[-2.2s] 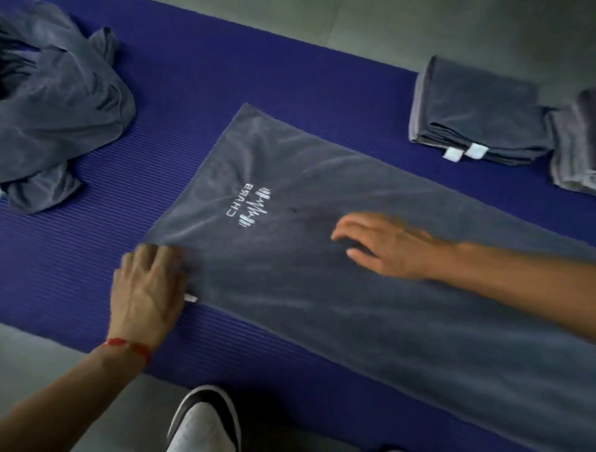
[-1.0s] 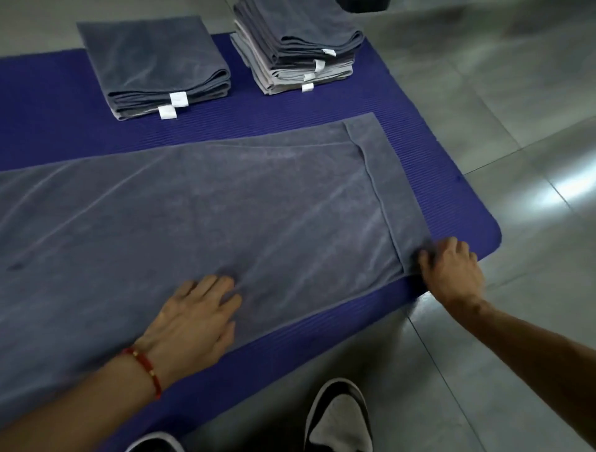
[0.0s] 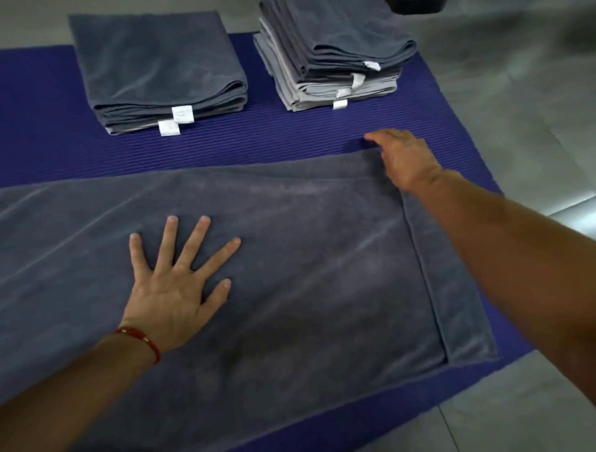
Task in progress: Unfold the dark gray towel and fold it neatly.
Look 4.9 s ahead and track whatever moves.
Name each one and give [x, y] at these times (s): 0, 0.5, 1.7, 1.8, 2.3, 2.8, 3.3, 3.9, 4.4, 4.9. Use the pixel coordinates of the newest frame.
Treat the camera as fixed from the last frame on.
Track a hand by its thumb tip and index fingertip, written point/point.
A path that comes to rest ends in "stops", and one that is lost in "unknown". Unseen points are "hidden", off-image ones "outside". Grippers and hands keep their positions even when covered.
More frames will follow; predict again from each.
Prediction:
dark gray towel with white logo: [214, 298] [218, 296] [177, 310] [170, 310] [142, 314] [38, 371] [176, 325] [174, 329] [308, 302] [346, 276]
left hand: [227, 282]/[230, 239] [227, 281]/[229, 238] outside outside outside outside outside outside [347, 110]/[359, 115] [412, 140]/[410, 142]
right hand: [385, 158]/[371, 138] [368, 155]/[386, 129] [67, 376]/[87, 318] [33, 421]/[49, 352] outside outside outside [207, 358]/[199, 356] [492, 356]/[483, 349] [488, 348]/[494, 347]

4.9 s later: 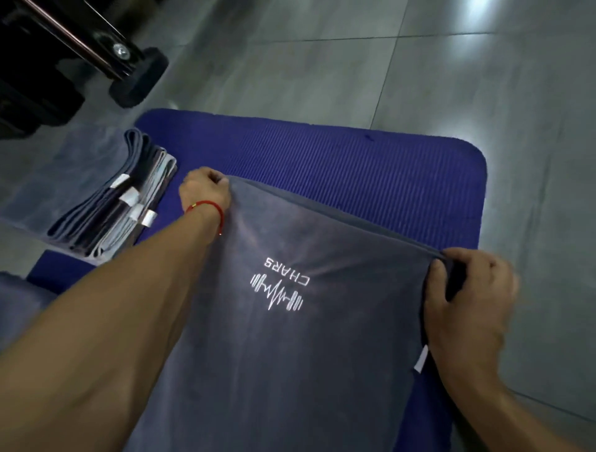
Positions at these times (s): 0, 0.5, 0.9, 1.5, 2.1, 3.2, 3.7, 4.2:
dark gray towel with white logo: [279, 345] [266, 355] [218, 427] hidden hidden outside outside outside
left hand: [222, 178]/[225, 178] [205, 181]/[204, 179] [1, 246]/outside unknown
right hand: [442, 266]/[445, 258] [437, 263]/[439, 259] [396, 242]/[396, 223] unknown

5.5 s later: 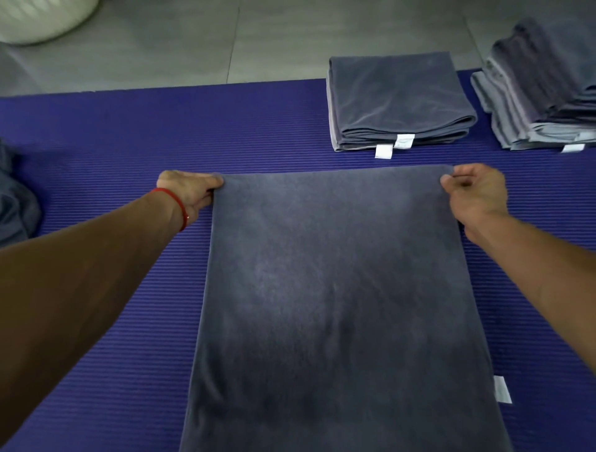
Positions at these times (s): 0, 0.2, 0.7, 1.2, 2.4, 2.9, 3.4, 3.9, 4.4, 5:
dark gray towel with white logo: [340, 312] [340, 311] [334, 325] [331, 320] [327, 300] [323, 289] [332, 338] [339, 304] [336, 309] [339, 310]
left hand: [225, 180]/[219, 181] [224, 184]/[203, 180] [271, 341]/[283, 293] outside/[301, 429] [213, 328]/[213, 325] [179, 311]/[202, 294] [168, 325]/[189, 311] [210, 251]/[205, 264] [211, 331]/[204, 320] [274, 344]/[282, 298]
right hand: [445, 174]/[450, 169] [442, 177]/[460, 164] [399, 352]/[379, 302] outside/[436, 448] [470, 314]/[461, 307] [494, 288]/[468, 289] [525, 302]/[497, 302] [479, 252]/[485, 275] [466, 318]/[489, 306] [428, 319]/[419, 281]

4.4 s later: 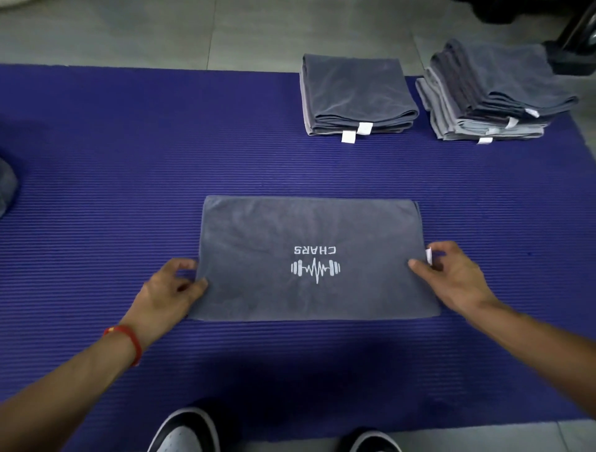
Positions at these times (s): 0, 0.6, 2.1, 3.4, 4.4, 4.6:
dark gray towel with white logo: [313, 258] [314, 260] [256, 256] [253, 260] [348, 167] [376, 63]
left hand: [205, 281]/[198, 272] [261, 289]/[267, 253] [221, 217]/[222, 218] [229, 225]/[235, 207] [293, 130]/[290, 132] [325, 48]/[325, 36]
right hand: [410, 260]/[426, 252] [383, 262]/[376, 237] [271, 265]/[259, 247] [295, 289]/[310, 286] [405, 167]/[407, 164] [431, 63]/[432, 57]

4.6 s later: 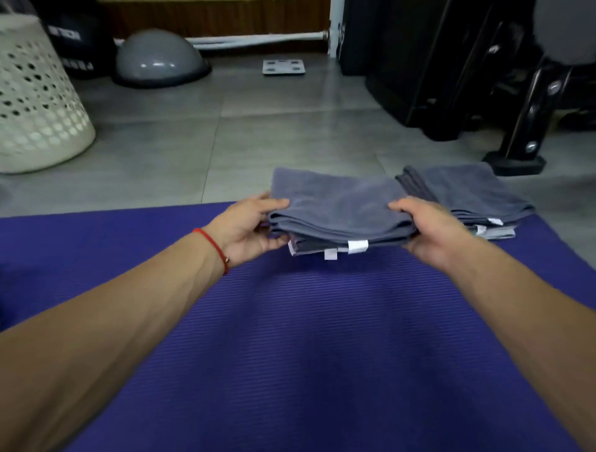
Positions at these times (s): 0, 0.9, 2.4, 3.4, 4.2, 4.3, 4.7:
dark gray towel with white logo: outside outside [183, 405] [231, 444] [290, 390] [321, 387] [469, 448]
left hand: [291, 204]/[290, 195] [5, 440]/[10, 400] [100, 432]/[95, 372] [134, 394]/[121, 358] [179, 231]/[166, 261] [222, 207]/[237, 239] [377, 231]/[380, 246]
right hand: [387, 205]/[386, 202] [152, 403]/[92, 369] [346, 366]/[323, 379] [247, 408]/[245, 411] [479, 275]/[469, 263] [554, 270]/[552, 268] outside

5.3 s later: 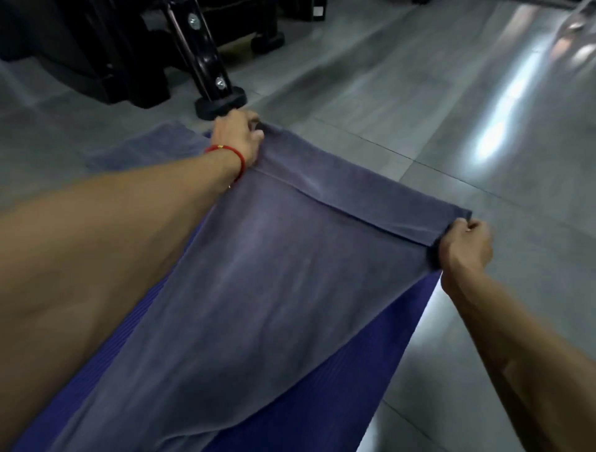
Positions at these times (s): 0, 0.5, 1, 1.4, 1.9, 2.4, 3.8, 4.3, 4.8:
dark gray towel with white logo: [270, 289] [226, 340] [171, 381] [167, 388] [149, 388] [150, 391] outside outside outside
left hand: [256, 137]/[253, 126] outside outside outside outside outside outside outside outside
right hand: [464, 220]/[460, 224] [285, 345]/[281, 314] [121, 446]/[112, 450] [130, 451]/[122, 434] outside [25, 443]/[16, 432] outside outside outside

